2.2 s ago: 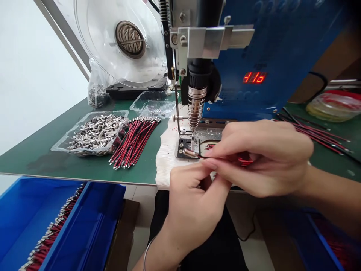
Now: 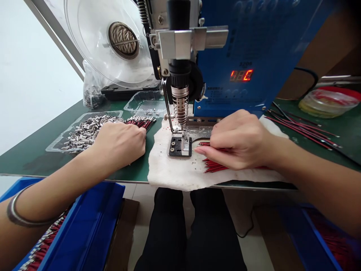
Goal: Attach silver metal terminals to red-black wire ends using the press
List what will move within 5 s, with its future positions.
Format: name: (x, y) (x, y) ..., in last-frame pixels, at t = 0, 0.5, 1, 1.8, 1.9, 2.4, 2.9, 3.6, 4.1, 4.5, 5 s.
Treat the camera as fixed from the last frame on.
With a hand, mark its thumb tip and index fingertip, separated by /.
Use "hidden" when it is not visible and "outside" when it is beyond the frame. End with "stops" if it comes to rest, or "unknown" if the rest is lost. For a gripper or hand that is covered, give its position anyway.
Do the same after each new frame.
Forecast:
silver metal terminal: hidden hidden hidden hidden hidden (122, 125) (167, 133) hidden hidden hidden hidden
left hand: (135, 135)/(134, 147) (143, 134)/(131, 149) (96, 131)/(91, 128) (102, 129)/(96, 134) (97, 126)/(90, 132) (118, 130)/(120, 133) (162, 134)/(167, 134) (209, 217)/(216, 216) (211, 211)/(205, 206) (201, 206)/(204, 208) (232, 235)/(236, 227)
right hand: (196, 147)/(233, 158) (209, 141)/(223, 147) (216, 147)/(221, 151) (215, 147)/(220, 153) (212, 146)/(215, 151) (202, 147)/(215, 149) (190, 137)/(199, 137) (194, 139)/(196, 143) (195, 135)/(196, 140) stops

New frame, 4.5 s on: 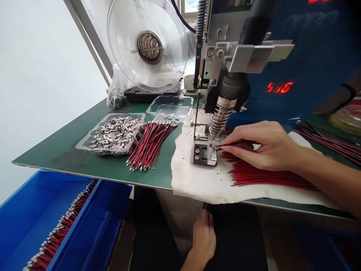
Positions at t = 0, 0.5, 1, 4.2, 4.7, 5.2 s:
left hand: (213, 217)/(215, 219) (255, 256)/(257, 247) (254, 249)/(254, 226) outside/(280, 266) (255, 270)/(243, 256) (190, 131)/(193, 125)

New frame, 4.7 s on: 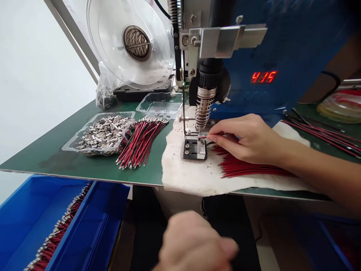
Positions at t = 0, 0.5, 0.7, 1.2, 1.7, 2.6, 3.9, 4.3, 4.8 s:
silver metal terminal: hidden (193, 131) (194, 131) (192, 134) (197, 135) stops
left hand: (243, 258)/(232, 245) (177, 126)/(180, 120) (181, 123)/(175, 128) (191, 128)/(189, 133) (196, 134)/(198, 136) (197, 134)/(195, 137) stops

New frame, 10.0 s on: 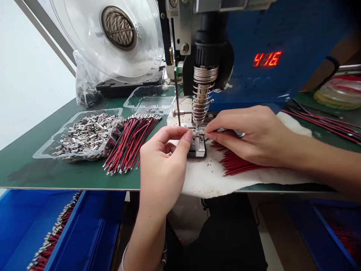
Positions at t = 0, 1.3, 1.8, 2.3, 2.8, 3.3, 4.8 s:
left hand: (193, 131)/(192, 137) (177, 126)/(178, 156) stops

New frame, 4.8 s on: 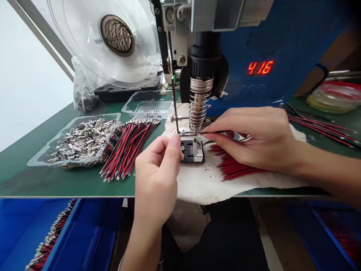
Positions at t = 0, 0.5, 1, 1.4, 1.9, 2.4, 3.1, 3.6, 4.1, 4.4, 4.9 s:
red-black wire: (220, 133) (219, 135) (227, 138) (224, 164) (162, 144) (132, 133) hidden hidden hidden hidden hidden
silver metal terminal: (191, 134) (192, 137) (197, 137) (205, 158) (165, 123) (141, 115) hidden hidden hidden hidden hidden
silver metal terminal: hidden hidden hidden hidden hidden hidden hidden hidden (123, 125) (164, 116) (190, 134)
red-black wire: hidden hidden hidden hidden hidden hidden hidden hidden (223, 142) (222, 141) (214, 138)
left hand: (176, 135)/(177, 163) (177, 134)/(178, 162) (159, 134)/(181, 161) (238, 175)/(243, 203) (164, 167)/(166, 169) (126, 140)/(121, 154) (122, 130)/(109, 150) (92, 141)/(82, 146) (125, 124)/(122, 122) (165, 115)/(162, 114) (188, 132)/(186, 134)
right hand: (209, 132)/(205, 140) (208, 135)/(204, 143) (212, 137)/(219, 146) (223, 170)/(234, 174) (221, 147)/(224, 152) (218, 149)/(220, 151) (218, 148)/(218, 152) (217, 146)/(219, 154) (220, 145)/(220, 152) (218, 141)/(214, 149) (202, 142)/(206, 146)

